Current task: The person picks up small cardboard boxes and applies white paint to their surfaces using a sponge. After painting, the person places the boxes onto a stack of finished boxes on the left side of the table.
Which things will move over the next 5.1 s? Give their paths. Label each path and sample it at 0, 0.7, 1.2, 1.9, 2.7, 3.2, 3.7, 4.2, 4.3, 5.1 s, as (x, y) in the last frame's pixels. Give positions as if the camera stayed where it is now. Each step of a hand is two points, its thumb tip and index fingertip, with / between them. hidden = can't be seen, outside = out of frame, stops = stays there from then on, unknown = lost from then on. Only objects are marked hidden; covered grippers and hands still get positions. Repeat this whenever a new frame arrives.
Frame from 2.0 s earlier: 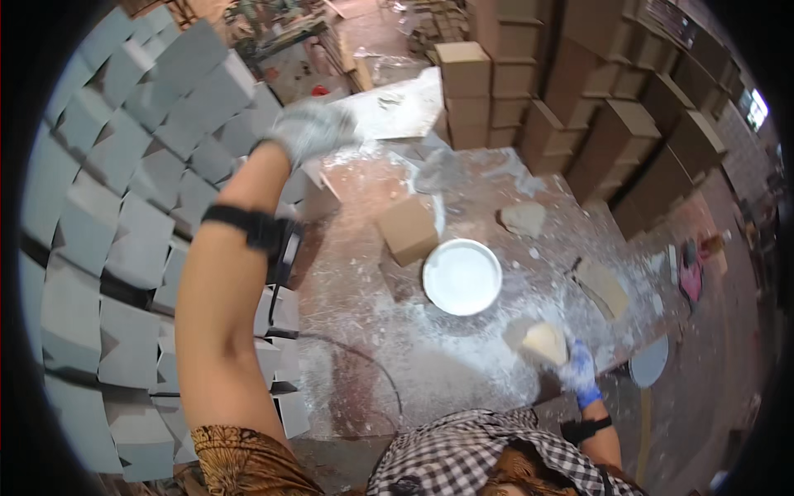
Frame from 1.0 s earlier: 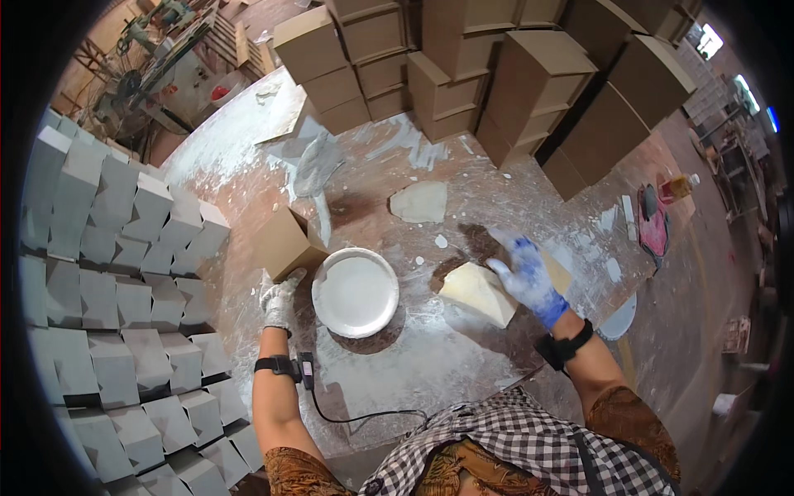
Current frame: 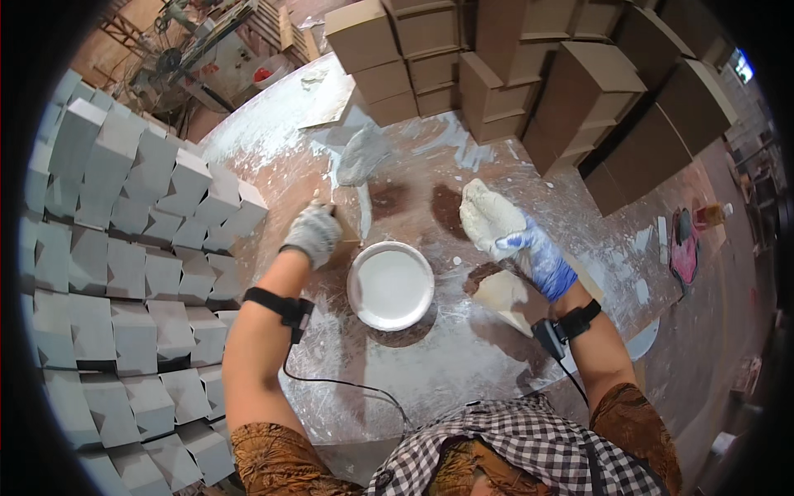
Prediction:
small brown cardboard box: (335, 216) (380, 356) (367, 350) (367, 353) (382, 360) (378, 361) stops
thin paint-stained sponge: (489, 218) (425, 318) (407, 295) (377, 336) (398, 286) (416, 287) (439, 291) (455, 307) (452, 296) (390, 340)
left hand: (323, 247)/(324, 234) (335, 379)/(348, 357) (329, 374)/(349, 360) (333, 369)/(351, 357) (334, 379)/(362, 360) (329, 374)/(358, 357) (328, 374)/(355, 357) (328, 373)/(353, 354) (329, 372)/(353, 355) (328, 365)/(358, 350)
right hand: (504, 237)/(484, 204) (425, 340)/(426, 306) (401, 301)/(406, 270) (384, 349)/(379, 311) (393, 280)/(395, 276) (406, 294)/(408, 282) (429, 293)/(433, 277) (448, 310)/(455, 290) (445, 296)/(456, 279) (384, 346)/(389, 325)

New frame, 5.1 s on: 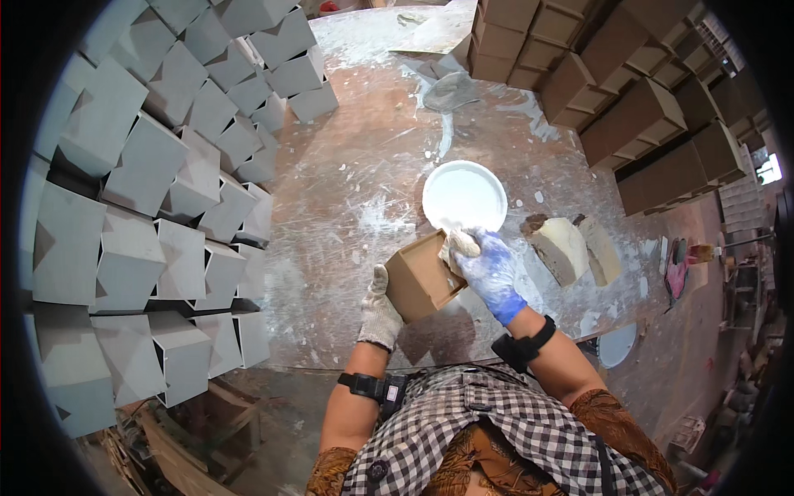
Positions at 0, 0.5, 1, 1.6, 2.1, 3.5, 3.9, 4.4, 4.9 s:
thin paint-stained sponge: (460, 249) (430, 266) (432, 245) (442, 249) (433, 246) (451, 287) (449, 244) (457, 271) (453, 246)
left hand: (376, 267)/(398, 266) (377, 267)/(393, 267) (377, 264)/(395, 263) (377, 258)/(393, 257) (376, 253)/(392, 254) (387, 240)/(402, 246) stops
right hand: (455, 253)/(463, 234) (429, 275)/(427, 252) (424, 256)/(430, 232) (451, 248)/(445, 240) (440, 269)/(443, 227) (463, 296)/(451, 274) (451, 257)/(452, 231) (451, 269)/(461, 250) (448, 254)/(457, 233)

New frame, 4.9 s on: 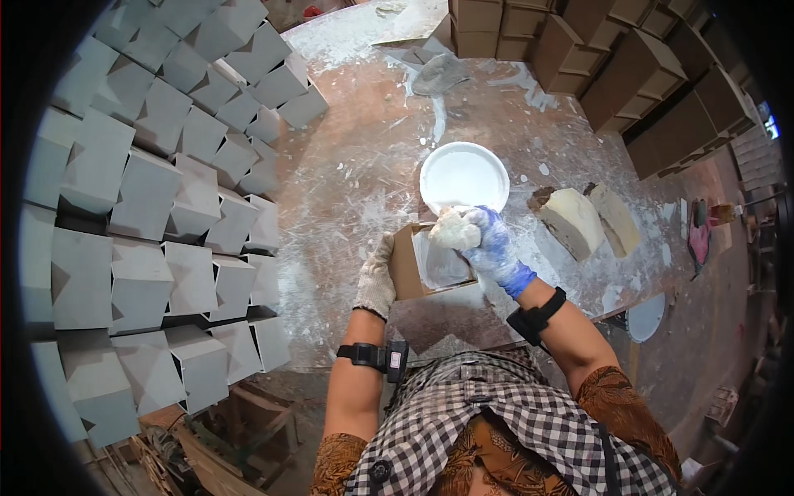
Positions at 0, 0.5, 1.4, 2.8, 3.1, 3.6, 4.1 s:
small brown cardboard box: (431, 260) (427, 260) (429, 259) (420, 265) (424, 276) (423, 269) (413, 265)
thin paint-stained sponge: (454, 231) (465, 257) (478, 243) (477, 250) (450, 234) (461, 270) (447, 273)
left hand: (387, 233)/(401, 237) (388, 231)/(400, 237) (386, 232)/(403, 235) (374, 248)/(390, 247) (385, 250)/(402, 249) (382, 242)/(397, 244) (378, 297)/(390, 280)
right hand: (450, 239)/(457, 217) (454, 270)/(473, 252) (472, 251)/(473, 221) (470, 252)/(472, 234) (447, 234)/(453, 218) (463, 285)/(454, 253) (449, 288)/(444, 256)

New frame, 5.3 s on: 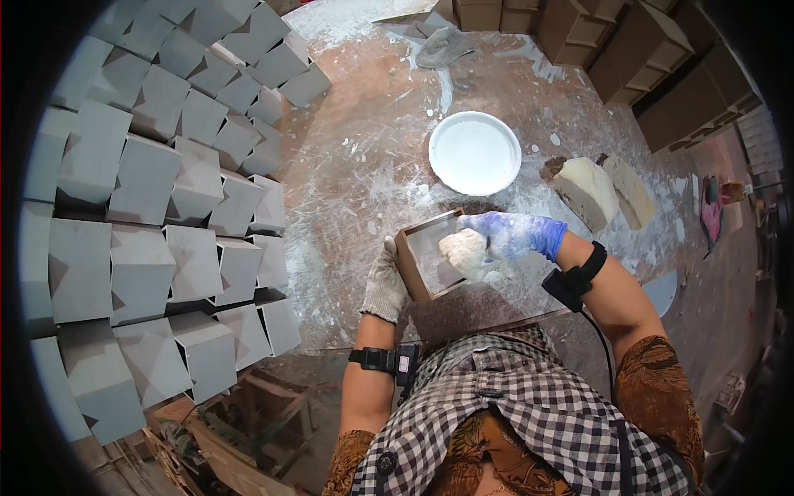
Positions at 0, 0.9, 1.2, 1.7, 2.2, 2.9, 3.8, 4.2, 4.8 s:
small brown cardboard box: (431, 257) (442, 254) (442, 252) (444, 254) (447, 248) (440, 248) (441, 245) (445, 246) (436, 264)
thin paint-stained sponge: (464, 252) (472, 207) (516, 277) (454, 211) (493, 221) (481, 243) (484, 266) (536, 243) (541, 208)
left hand: (385, 238)/(404, 237) (388, 237)/(408, 235) (389, 235)/(407, 235) (396, 232)/(412, 232) (397, 228)/(413, 230) (401, 222)/(415, 227) (397, 224)/(413, 225) (395, 224)/(407, 227) (424, 279)/(428, 267)
right hand: (484, 260)/(455, 236) (479, 229)/(477, 193) (519, 285)/(505, 248) (448, 196)/(441, 193) (488, 199)/(478, 196) (479, 255)/(470, 220) (489, 270)/(487, 248) (536, 245)/(542, 224) (548, 202)/(534, 178)

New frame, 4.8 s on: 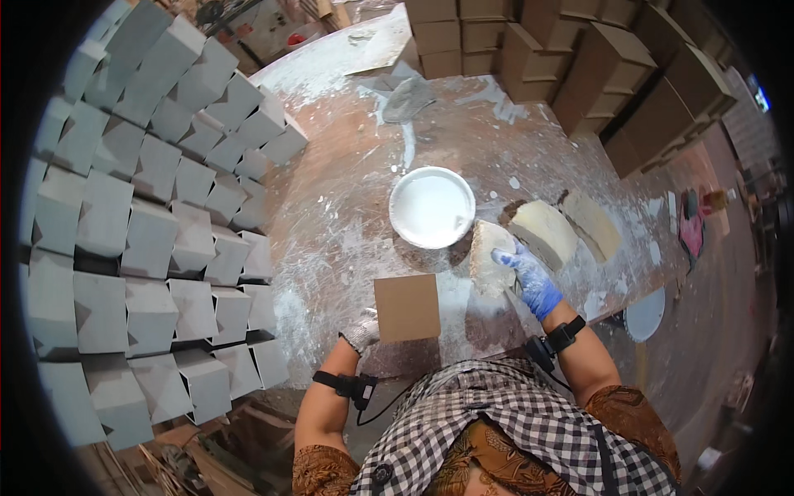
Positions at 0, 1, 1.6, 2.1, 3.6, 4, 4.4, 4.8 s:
small brown cardboard box: (407, 308) (438, 294) (437, 291) (434, 287) (450, 276) (441, 282) stops
thin paint-stained sponge: (491, 257) (437, 197) (459, 200) (448, 294) (482, 322) (451, 259) (452, 246) (465, 342)
left hand: (396, 321)/(400, 310) (430, 309)/(430, 293) (433, 303)/(434, 287) (438, 297)/(441, 283) (446, 302)/(446, 295) (445, 292)/(445, 276) (436, 284)/(445, 277) (437, 287)/(442, 281)
right hand: (495, 252)/(485, 228) (439, 202)/(434, 181) (454, 194)/(444, 179) (462, 298)/(445, 280) (492, 328)/(473, 313) (458, 269)/(448, 251) (457, 246)/(450, 232) (473, 344)/(460, 330)

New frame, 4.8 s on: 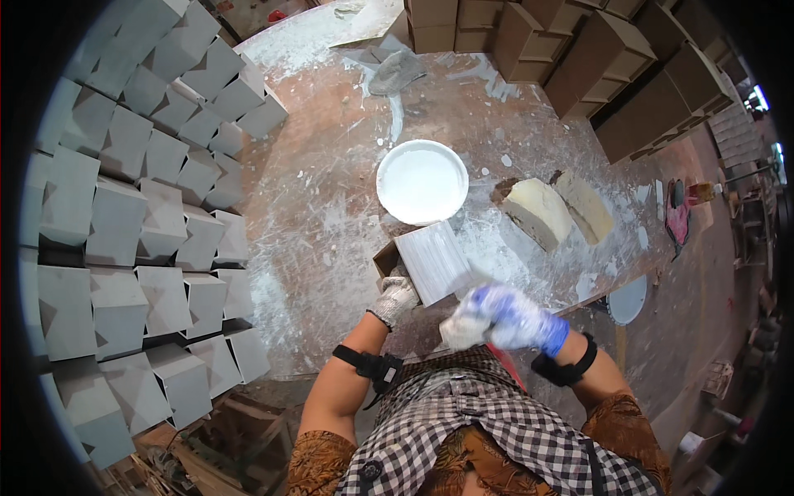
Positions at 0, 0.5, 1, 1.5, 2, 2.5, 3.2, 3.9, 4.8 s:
small brown cardboard box: (424, 262) (423, 262) (420, 270) (428, 284) (417, 259) (425, 260) (437, 264) (424, 247) (428, 257)
thin paint-stained sponge: (464, 325) (469, 295) (413, 239) (447, 259) (452, 286) (460, 305) (423, 213) (439, 272) (473, 329)
left hand: (424, 267)/(429, 262) (401, 256)/(420, 252) (412, 256)/(426, 257) (423, 268)/(430, 269) (420, 283)/(422, 274) (427, 282)/(426, 276) (432, 288)/(431, 275) (439, 273)/(438, 271) (413, 285)/(414, 272)
right hand: (472, 326)/(457, 312) (487, 302)/(476, 283) (424, 247)/(414, 228) (459, 266)/(454, 248) (464, 290)/(458, 281) (483, 298)/(477, 295) (440, 230)/(436, 211) (446, 288)/(443, 276) (476, 332)/(473, 313)

